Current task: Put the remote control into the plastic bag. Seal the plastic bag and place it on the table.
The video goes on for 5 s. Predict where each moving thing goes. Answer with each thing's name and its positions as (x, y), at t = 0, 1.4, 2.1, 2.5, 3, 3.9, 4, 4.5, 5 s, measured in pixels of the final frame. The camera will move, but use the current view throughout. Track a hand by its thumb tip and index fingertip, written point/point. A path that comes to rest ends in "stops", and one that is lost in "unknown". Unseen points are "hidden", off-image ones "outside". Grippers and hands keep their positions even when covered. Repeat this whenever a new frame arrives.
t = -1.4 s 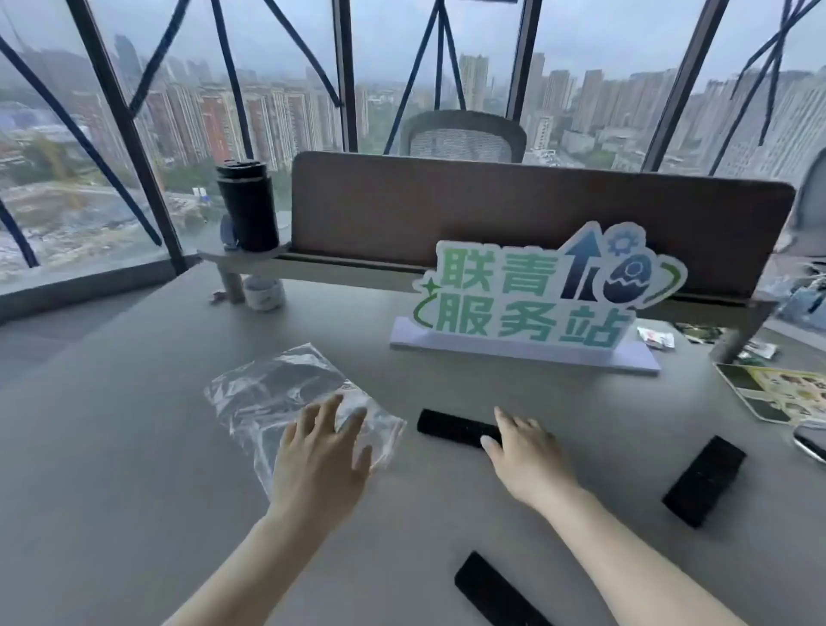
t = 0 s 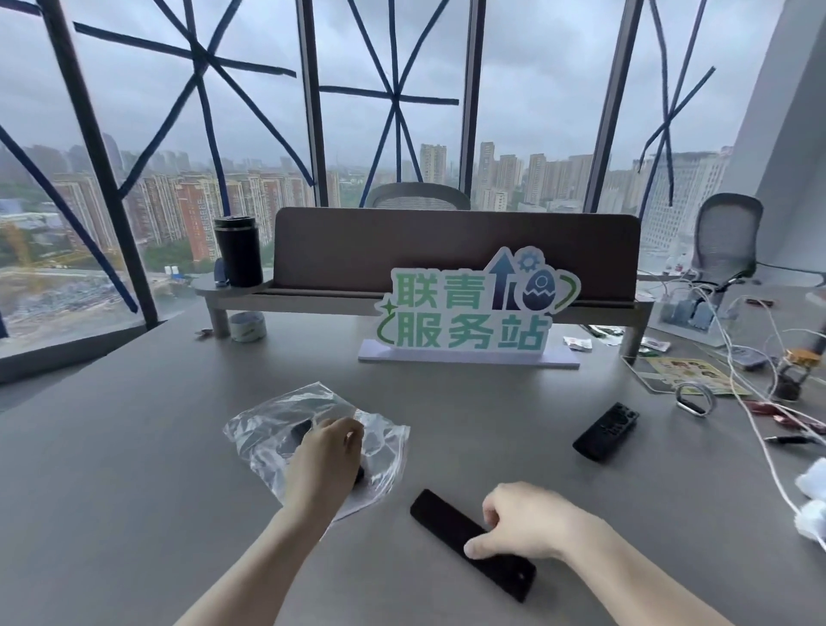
clear plastic zip bag: (316, 445) (445, 444) (435, 444) (434, 454) (434, 435) (493, 415) (504, 419) (519, 418) (516, 414)
long black remote control: (472, 543) (468, 465) hidden hidden hidden hidden hidden hidden hidden
black remote control with buttons: (605, 431) (608, 428) (497, 470) (442, 493) hidden hidden hidden hidden hidden
left hand: (353, 428)/(359, 436) (464, 408)/(469, 423) (467, 410)/(472, 424) (457, 428)/(462, 424) (381, 451)/(410, 439) (402, 314)/(404, 316) (415, 315)/(418, 318) (450, 316)/(453, 320) (456, 306)/(459, 314)
right hand: (466, 552)/(500, 540) (580, 426)/(610, 448) (520, 467)/(524, 495) (490, 443)/(497, 434) (523, 424)/(510, 420) (582, 293)/(578, 312) (596, 291)/(590, 310) (475, 313)/(488, 320) (462, 308)/(470, 311)

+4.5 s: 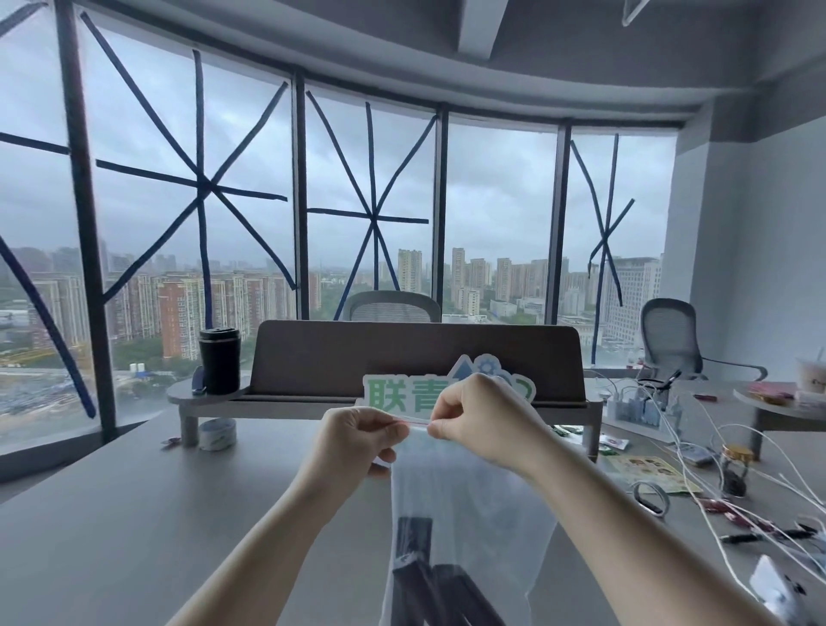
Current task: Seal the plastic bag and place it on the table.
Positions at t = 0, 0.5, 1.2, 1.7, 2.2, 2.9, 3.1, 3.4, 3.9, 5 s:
clear plastic zip bag: (465, 523) (461, 519) (462, 520) (457, 518) (456, 519) (444, 517) (424, 514) (407, 514) (382, 503) (237, 500)
left hand: (404, 428)/(407, 432) (410, 419)/(411, 427) (409, 418)/(410, 428) (403, 419)/(408, 430) (400, 417)/(404, 431) (380, 412)/(383, 423) (364, 407)/(369, 416) (346, 407)/(350, 416) (314, 394)/(315, 401) (157, 536)/(160, 537)
right hand: (425, 426)/(436, 431) (414, 421)/(421, 424) (417, 419)/(422, 426) (412, 417)/(414, 428) (422, 417)/(424, 425) (448, 423)/(455, 434) (471, 424)/(480, 436) (478, 426)/(488, 441) (450, 399)/(470, 414) (259, 533)/(266, 538)

